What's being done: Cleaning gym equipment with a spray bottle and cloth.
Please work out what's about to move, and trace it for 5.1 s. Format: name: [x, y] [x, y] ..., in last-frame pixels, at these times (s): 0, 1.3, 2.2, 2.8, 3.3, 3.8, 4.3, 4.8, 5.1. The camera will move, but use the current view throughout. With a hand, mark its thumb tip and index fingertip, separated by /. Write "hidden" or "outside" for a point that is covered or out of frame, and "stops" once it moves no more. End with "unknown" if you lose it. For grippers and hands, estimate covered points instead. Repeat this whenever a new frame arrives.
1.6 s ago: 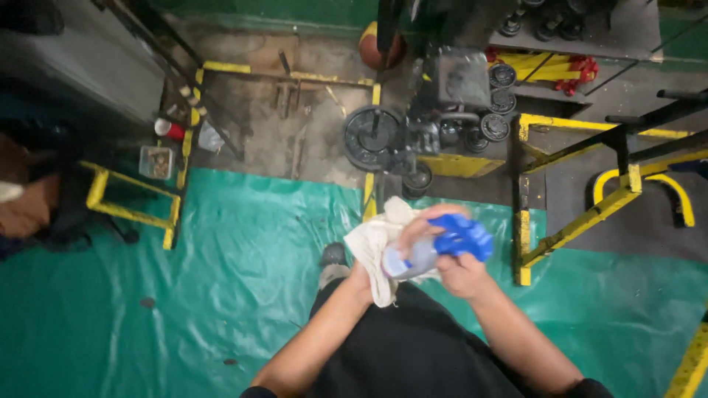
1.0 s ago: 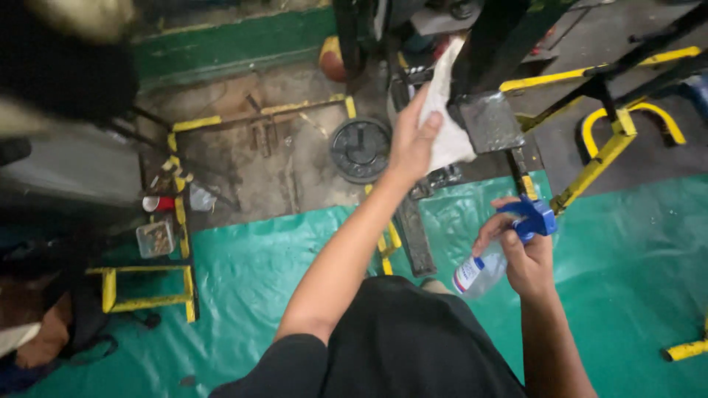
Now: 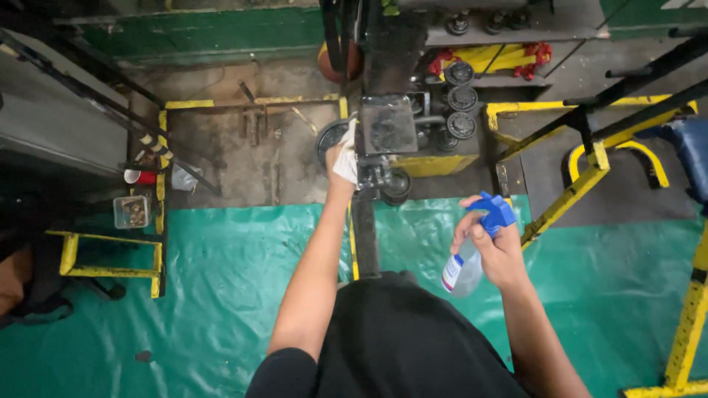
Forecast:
white cleaning cloth: [347, 157] [384, 75] [367, 88] [290, 101] [434, 150] [409, 167] [386, 222] [350, 290] [347, 335]
clear spray bottle with blue trigger: [476, 249] [449, 230] [488, 188] [470, 146] [512, 174] [503, 212] [450, 241] [402, 323] [410, 374]
left hand: [357, 144]/[364, 142] [385, 67]/[366, 26] [371, 103]/[354, 79] [272, 104]/[280, 73] [429, 170]/[437, 130] [406, 180]/[399, 150] [375, 233]/[375, 209] [335, 290]/[345, 266] [315, 332]/[335, 301]
right hand: [473, 228]/[465, 206] [456, 208]/[450, 188] [491, 166]/[462, 141] [442, 109]/[432, 122] [522, 124]/[487, 128] [516, 157]/[482, 164] [465, 198]/[448, 193] [376, 335]/[372, 302] [386, 387]/[373, 363]

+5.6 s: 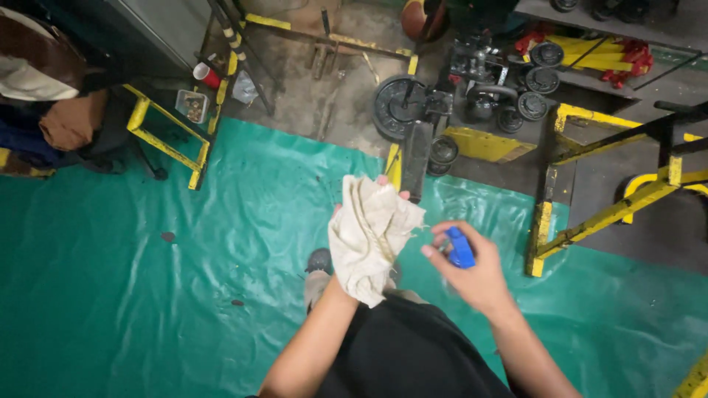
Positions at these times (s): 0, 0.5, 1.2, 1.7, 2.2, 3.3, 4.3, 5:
white cleaning cloth: [371, 234] [299, 194] [267, 193] [283, 207] [311, 206] [235, 206] [287, 201] [313, 208]
clear spray bottle with blue trigger: [456, 254] [314, 238] [305, 217] [313, 208] [363, 201] [274, 197] [375, 219] [380, 225]
left hand: [339, 202]/[379, 180] [270, 171]/[315, 146] [279, 161]/[311, 144] [299, 163]/[327, 152] [317, 163]/[360, 164] [244, 155]/[295, 157] [288, 172]/[335, 164] [268, 171]/[319, 179]
right hand: [423, 254]/[430, 237] [289, 237]/[299, 216] [284, 213]/[299, 204] [296, 210]/[295, 185] [331, 200]/[348, 177] [258, 193]/[267, 170] [353, 211]/[366, 210] [358, 210]/[371, 190]

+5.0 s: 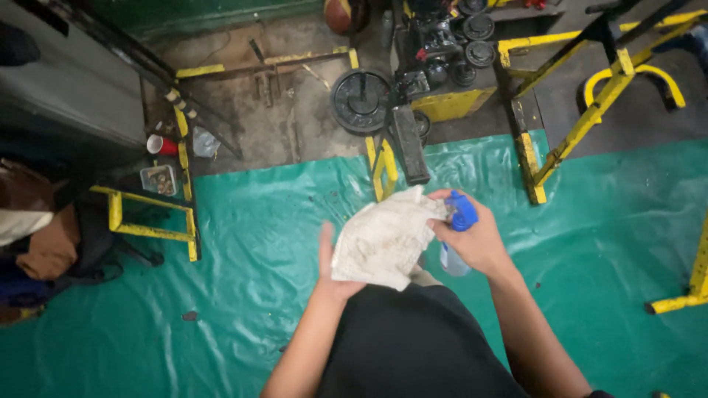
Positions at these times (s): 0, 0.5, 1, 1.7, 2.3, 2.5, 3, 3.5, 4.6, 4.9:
white cleaning cloth: [384, 240] [371, 234] [454, 219] [527, 192] [509, 40] [427, 13] [484, 10] outside outside outside
clear spray bottle with blue trigger: [457, 230] [429, 258] [476, 241] [614, 245] [446, 180] [396, 164] [379, 136] [412, 142] [380, 143] [374, 139]
left hand: [325, 223]/[376, 210] [362, 245]/[363, 216] [470, 274]/[477, 233] [587, 257]/[581, 222] [468, 198]/[465, 164] [416, 176]/[412, 147] [401, 148]/[396, 121] [437, 149]/[424, 125] [402, 154]/[394, 130] [396, 150]/[390, 127]
right hand: [429, 224]/[432, 200] [408, 252]/[408, 229] [456, 232]/[456, 215] [551, 241]/[550, 204] [514, 57]/[498, 37] [410, 18]/[420, 1] [475, 3]/outside outside outside outside

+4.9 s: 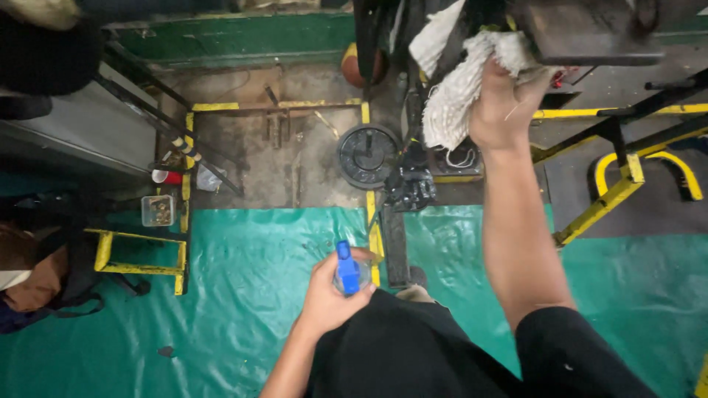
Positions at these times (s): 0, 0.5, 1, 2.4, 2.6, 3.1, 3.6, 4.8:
white cleaning cloth: [462, 83] [512, 100] [411, 156] [479, 262] [517, 289] [523, 259] [478, 97] [467, 36]
clear spray bottle with blue trigger: [351, 272] [361, 266] [353, 266] [428, 318] [456, 335] [442, 355] [401, 291] [416, 273]
left hand: [372, 287]/[369, 260] [384, 279]/[376, 254] [375, 279]/[367, 253] [448, 343]/[435, 304] [475, 353]/[462, 327] [455, 343]/[418, 297] [412, 276]/[395, 239] [424, 255]/[398, 228]
right hand: [484, 64]/[503, 45] [548, 82]/[520, 56] [405, 161]/[414, 134] [484, 259]/[477, 248] [524, 280]/[509, 272] [552, 251]/[519, 238] [498, 112]/[476, 88] [487, 42]/[477, 8]

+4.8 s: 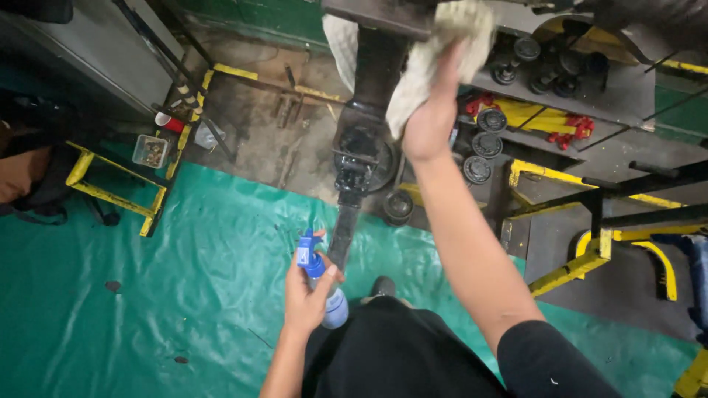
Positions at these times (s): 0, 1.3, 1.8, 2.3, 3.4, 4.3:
white cleaning cloth: [431, 64] [371, 114] [344, 153] [312, 133] [314, 266] [372, 350]
clear spray bottle with blue trigger: [322, 282] [235, 234] [241, 237] [249, 233] [259, 281] [298, 368]
left hand: [335, 267]/[321, 233] [252, 228]/[256, 195] [258, 228]/[264, 198] [266, 225]/[272, 196] [284, 285]/[283, 261] [328, 369]/[318, 355]
right hand: [446, 75]/[450, 40] [364, 136]/[394, 112] [346, 156]/[359, 148] [306, 156]/[321, 122] [347, 264]/[333, 234] [405, 366]/[401, 320]

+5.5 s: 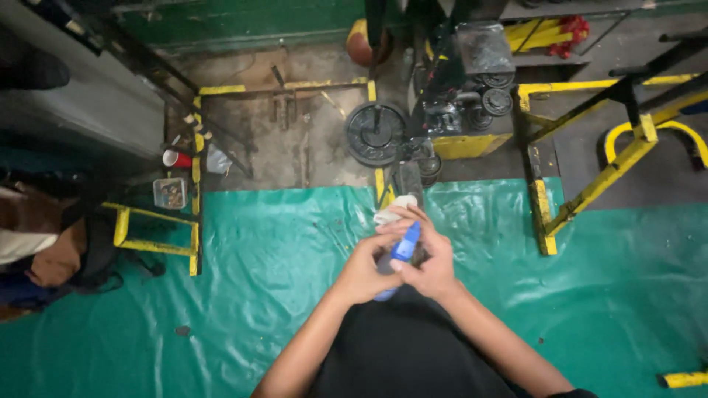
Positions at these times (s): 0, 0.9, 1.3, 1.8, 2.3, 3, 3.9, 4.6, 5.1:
white cleaning cloth: [396, 210] [442, 260] [382, 320] [430, 375] [305, 384] [329, 345] [487, 310] [374, 221] [445, 115]
clear spray bottle with blue trigger: [396, 260] [565, 289] [599, 342] [500, 330] [378, 358] [392, 325] [560, 312] [575, 289] [521, 231]
left hand: [409, 272]/[411, 239] [444, 278]/[434, 277] [384, 333]/[381, 334] [430, 385]/[430, 348] [292, 352]/[306, 321] [331, 325]/[351, 302] [484, 284]/[514, 278] [374, 236]/[375, 215] [449, 109]/[428, 64]
right hand: [390, 261]/[390, 228] [569, 284]/[544, 241] [607, 344]/[565, 307] [478, 340]/[459, 293] [353, 388]/[336, 352] [363, 318]/[367, 282] [540, 302]/[575, 258] [566, 275]/[577, 237] [516, 215]/[536, 181]

